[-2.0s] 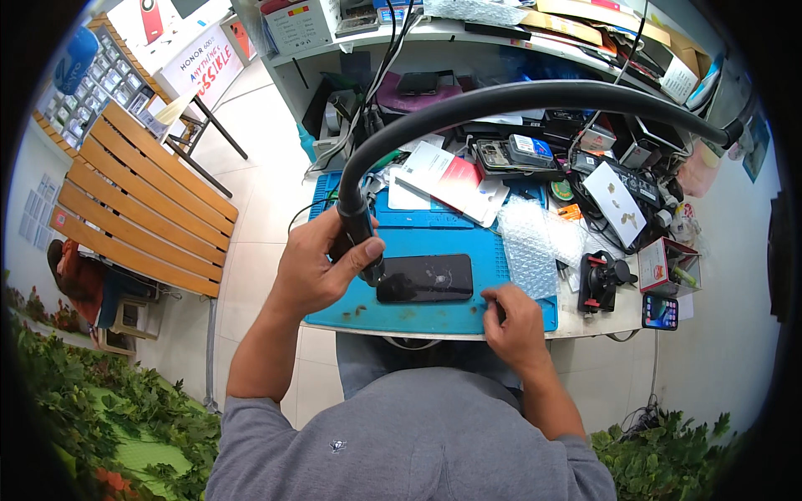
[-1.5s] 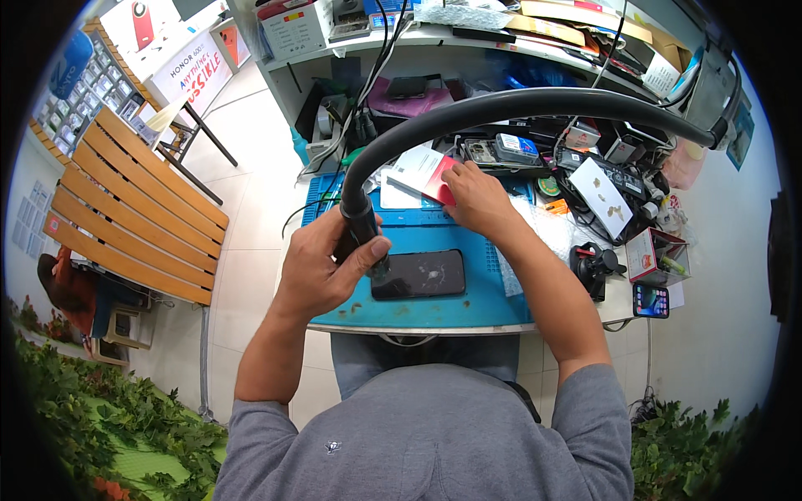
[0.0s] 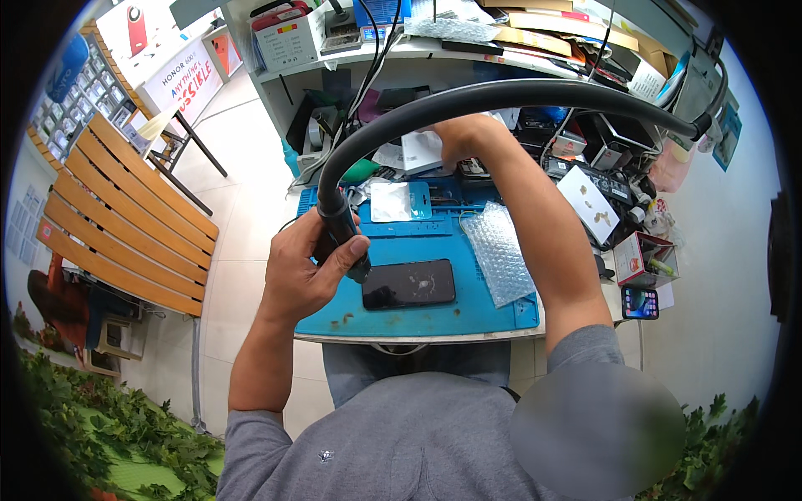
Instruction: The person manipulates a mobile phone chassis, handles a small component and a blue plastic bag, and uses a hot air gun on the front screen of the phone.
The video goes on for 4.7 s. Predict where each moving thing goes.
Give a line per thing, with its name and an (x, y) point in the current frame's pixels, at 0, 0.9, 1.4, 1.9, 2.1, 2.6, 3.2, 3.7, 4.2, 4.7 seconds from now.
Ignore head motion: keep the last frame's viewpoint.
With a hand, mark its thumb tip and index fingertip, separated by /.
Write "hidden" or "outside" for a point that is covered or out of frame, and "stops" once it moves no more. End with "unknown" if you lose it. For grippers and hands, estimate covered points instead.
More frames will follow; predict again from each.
black hot air gun with hose: (343, 233) (444, 253) (362, 221) (354, 215) (355, 215) (357, 226) (355, 226) (356, 228) (368, 228) (367, 225)
flat red and white box: (445, 140) (427, 146) (427, 146) (421, 195) (417, 224) (417, 224) (417, 224) (436, 226) (569, 193) (581, 172)
blue and white plastic bag: (400, 202) (363, 200) (390, 194) (380, 165) (393, 178) (392, 191) (418, 216) (411, 194) (557, 187) (573, 170)
left hand: (363, 242)/(349, 226) (468, 269)/(451, 244) (386, 233)/(366, 219) (381, 224)/(359, 214) (382, 225)/(360, 218) (380, 229)/(358, 225) (376, 233)/(360, 223) (379, 231)/(363, 221) (382, 222)/(370, 212) (393, 228)/(372, 224)
right hand: (445, 171)/(418, 135) (423, 222)/(412, 192) (421, 205)/(415, 193) (421, 158)/(414, 149) (422, 177)/(419, 160) (402, 214)/(408, 171) (403, 215)/(428, 186) (409, 226)/(431, 191) (578, 219)/(585, 185) (596, 206)/(595, 173)

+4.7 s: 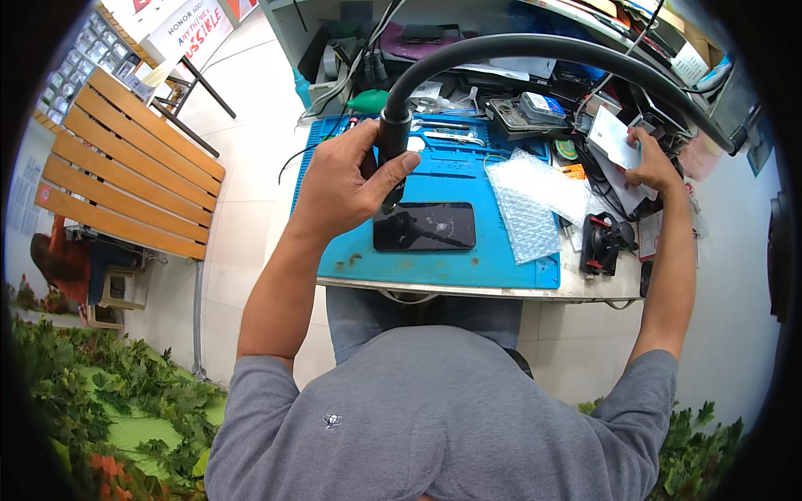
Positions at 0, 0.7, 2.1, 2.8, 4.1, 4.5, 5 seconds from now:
black hot air gun with hose: (392, 153) (413, 157) (479, 179) (474, 156) (400, 161) (390, 151) (468, 147)
blue and white plastic bag: (613, 135) (628, 163) stops
small dark component: hidden hidden hidden hidden (470, 164) (500, 231) (513, 271)
left hand: (422, 158)/(398, 153) (436, 160)/(418, 146) (501, 187)/(486, 176) (497, 158)/(483, 145) (426, 166)/(408, 152) (412, 155)/(397, 147) (491, 153)/(476, 140)
right hand: (631, 178)/(633, 145) (526, 273)/(525, 256) (482, 269)/(487, 256) (478, 272)/(482, 255) (472, 167)/(473, 167) (484, 226)/(487, 221) (499, 258)/(502, 250)

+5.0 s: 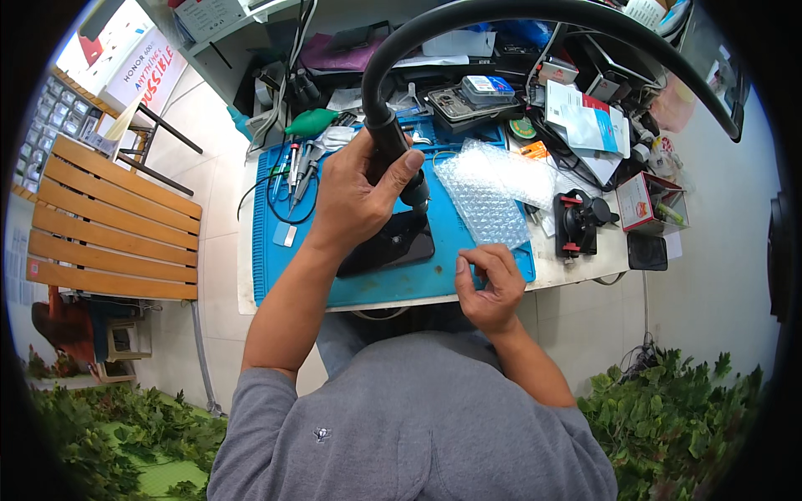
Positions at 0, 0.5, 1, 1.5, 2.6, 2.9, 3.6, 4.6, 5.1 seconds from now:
black hot air gun with hose: (397, 157) (358, 214) (306, 202) (361, 161) (309, 197) (334, 168) (406, 189) (308, 180) (392, 151)
small dark component: (477, 272) (460, 269) (461, 268) (453, 273) (469, 271) (463, 275) (480, 278) (469, 275) (464, 276)
left hand: (421, 158)/(406, 146) (379, 213)/(366, 195) (325, 201)/(310, 190) (378, 154)/(368, 149) (325, 194)/(317, 184) (353, 160)/(341, 162) (425, 189)/(413, 175) (330, 174)/(311, 176) (414, 148)/(398, 144)
right hand: (461, 260)/(462, 253) (447, 258)/(446, 249) (448, 260)/(446, 253) (444, 261)/(442, 254) (459, 262)/(450, 251) (457, 265)/(447, 254) (468, 266)/(457, 253) (462, 264)/(446, 249) (457, 266)/(445, 254)

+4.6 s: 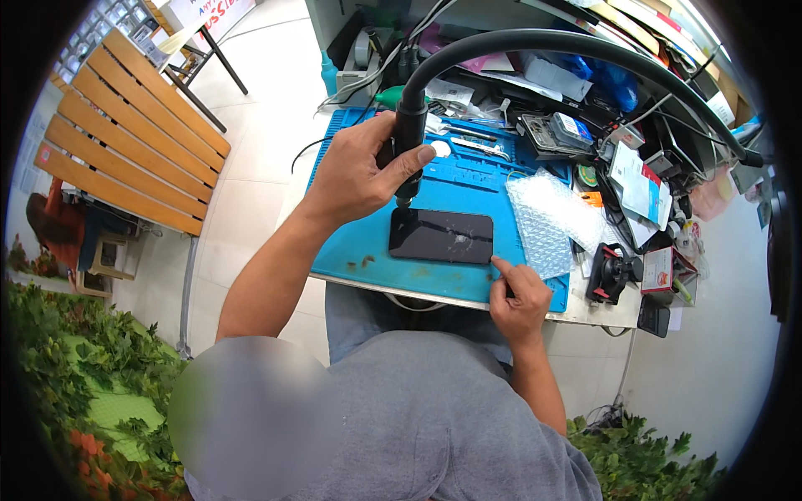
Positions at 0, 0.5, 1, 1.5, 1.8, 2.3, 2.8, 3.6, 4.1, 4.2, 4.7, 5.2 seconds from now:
black hot air gun with hose: (407, 153) (493, 156) (477, 198) (412, 154) (459, 150) (503, 191) (416, 185) (489, 155) (489, 194) (471, 193) (398, 165) (487, 155)
left hand: (436, 155)/(408, 149) (517, 161)/(498, 151) (499, 209)/(484, 192) (433, 154)/(419, 144) (481, 148)/(465, 143) (521, 197)/(508, 183) (441, 188)/(422, 178) (510, 162)/(495, 150) (511, 202)/(498, 188) (492, 203)/(478, 188) (423, 169)/(407, 157) (510, 158)/(496, 149)
right hand: (504, 278)/(496, 260) (501, 279)/(495, 264) (508, 275)/(512, 253) (509, 274)/(510, 256) (499, 279)/(494, 266) (512, 281)/(510, 270) (507, 277)/(502, 266) stops

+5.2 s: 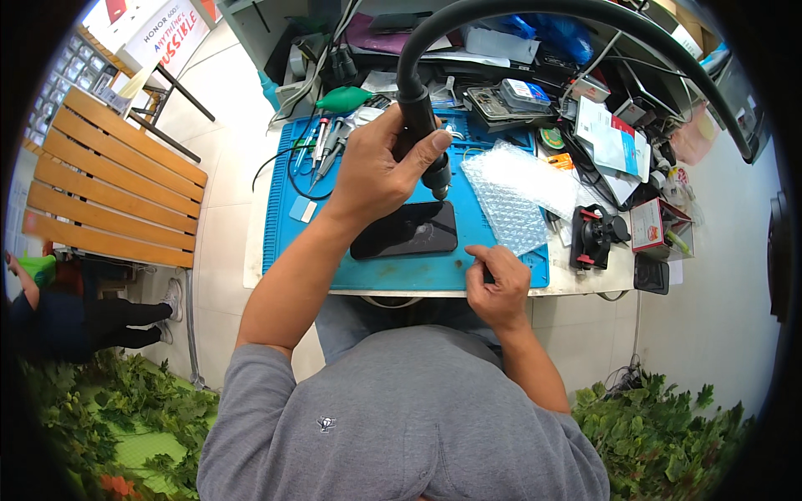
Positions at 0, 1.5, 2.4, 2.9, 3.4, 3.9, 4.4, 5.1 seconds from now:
black hot air gun with hose: (426, 140) (399, 149) (387, 189) (348, 153) (443, 162) (382, 197) (341, 155) (446, 169)
left hand: (449, 138)/(436, 131) (422, 145)/(405, 142) (409, 190)/(398, 174) (369, 151)/(359, 143) (469, 161)/(455, 149) (405, 202)/(393, 186) (361, 153)/(348, 146) (470, 171)/(457, 156)

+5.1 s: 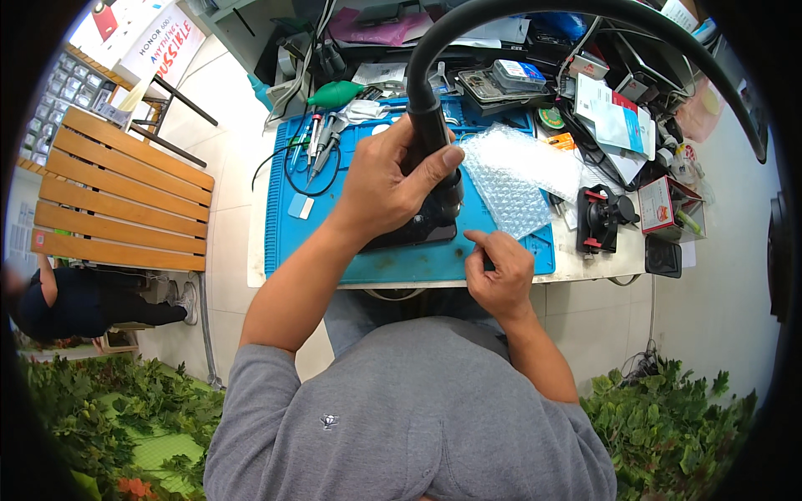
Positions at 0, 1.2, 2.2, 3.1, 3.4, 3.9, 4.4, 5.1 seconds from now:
black hot air gun with hose: (436, 155) (404, 129) (335, 191) (418, 139) (356, 141) (327, 158) (346, 188) (426, 148)
left hand: (460, 156)/(447, 141) (426, 122)/(413, 121) (356, 190)/(347, 177) (442, 136)/(426, 135) (376, 132)/(365, 129) (352, 154)/(334, 152) (367, 185)/(355, 171) (449, 147)/(438, 135)

